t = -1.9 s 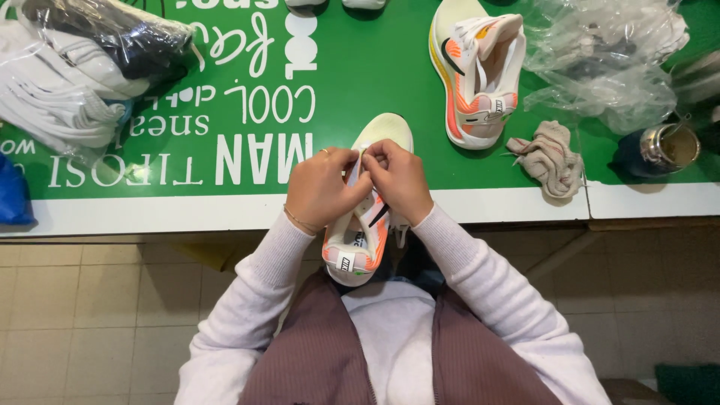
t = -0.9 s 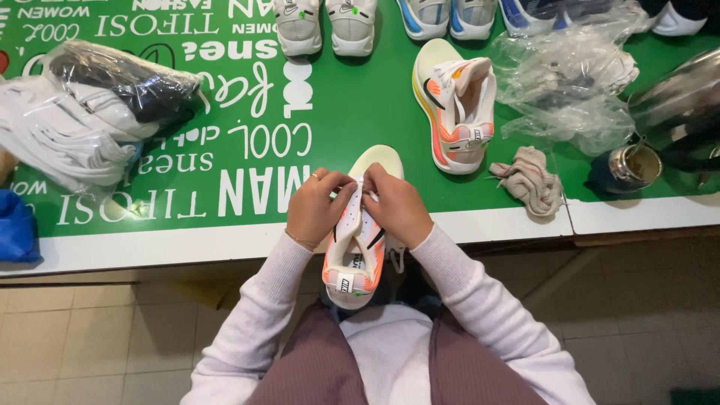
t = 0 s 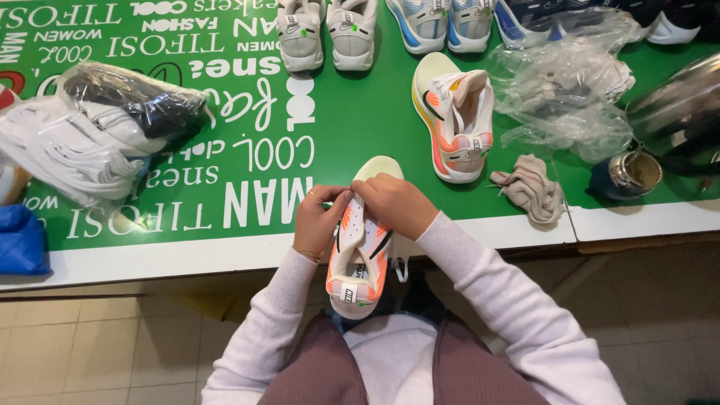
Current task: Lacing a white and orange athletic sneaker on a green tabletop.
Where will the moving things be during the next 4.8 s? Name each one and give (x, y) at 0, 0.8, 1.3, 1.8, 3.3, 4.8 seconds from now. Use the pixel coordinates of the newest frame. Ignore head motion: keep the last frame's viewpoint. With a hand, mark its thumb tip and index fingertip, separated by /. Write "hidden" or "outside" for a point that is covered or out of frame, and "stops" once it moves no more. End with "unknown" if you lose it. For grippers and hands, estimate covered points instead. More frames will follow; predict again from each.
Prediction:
white and orange sneaker: (363, 236) (362, 238) (363, 235) (366, 246) (362, 245) (354, 224)
white shoelace: (353, 194) (342, 198) (349, 193) (377, 211) (284, 240) (320, 190)
left hand: (348, 195)/(348, 192) (350, 195)/(349, 190) (350, 192)/(349, 187) (358, 202)/(354, 200) (71, 272)/(53, 244) (339, 237)/(332, 200)
right hand: (364, 197)/(359, 187) (353, 192)/(349, 195) (358, 196)/(352, 188) (379, 184)/(369, 182) (376, 187)/(372, 188) (368, 199)/(383, 193)

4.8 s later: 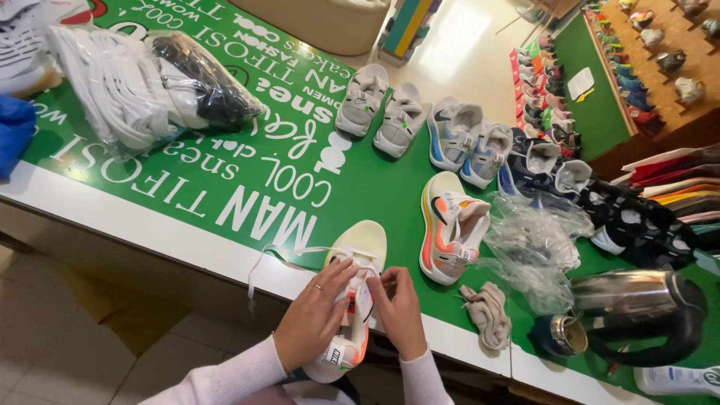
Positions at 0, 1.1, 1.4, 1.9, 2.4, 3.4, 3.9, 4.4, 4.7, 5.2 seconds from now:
white and orange sneaker: (352, 298) (346, 306) (331, 307) (331, 307) (331, 307) (336, 315) (346, 316) (346, 322) stops
white shoelace: (338, 254) (415, 282) (390, 323) (376, 261) (368, 259) (293, 276) stops
left hand: (342, 305)/(355, 269) (348, 260)/(343, 247) (406, 312)/(396, 290) (357, 256)/(349, 236) (366, 261)/(367, 262) (360, 280)/(357, 276) (367, 281)/(364, 274) (363, 278)/(354, 282) stops
right hand: (370, 281)/(381, 282) (519, 331)/(515, 332) (402, 310)/(395, 288) (409, 267)/(413, 260) (375, 256)/(373, 256) (370, 295)/(377, 289) (389, 292)/(380, 285) stops

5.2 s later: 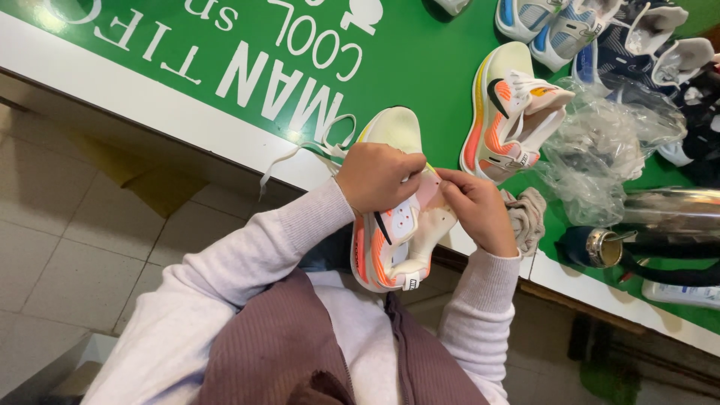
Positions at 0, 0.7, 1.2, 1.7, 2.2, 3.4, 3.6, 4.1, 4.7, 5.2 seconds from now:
left hand: (415, 173)/(410, 171) (416, 171)/(409, 174) (409, 172)/(407, 173) (409, 172)/(405, 169) (402, 168)/(401, 167) (405, 168)/(400, 170) (406, 169)/(402, 171) (404, 171)/(401, 167) (403, 173)/(393, 171) (401, 171)/(392, 171)
right hand: (446, 189)/(434, 175) (446, 190)/(435, 175) (446, 189)/(434, 173) (442, 188)/(432, 174) (440, 188)/(429, 174) (440, 190)/(429, 172) (441, 188)/(430, 171) (426, 185)/(420, 169) (414, 190)/(422, 171) (419, 191)/(421, 181)

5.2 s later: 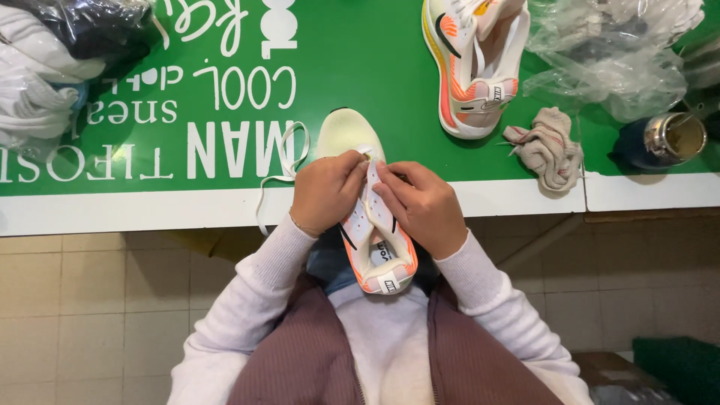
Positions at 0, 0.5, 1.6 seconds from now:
left hand: (364, 166)/(361, 167) (364, 167)/(356, 173) (364, 220)/(359, 168)
right hand: (379, 182)/(378, 171) (381, 181)/(375, 168) (379, 167)/(377, 163)

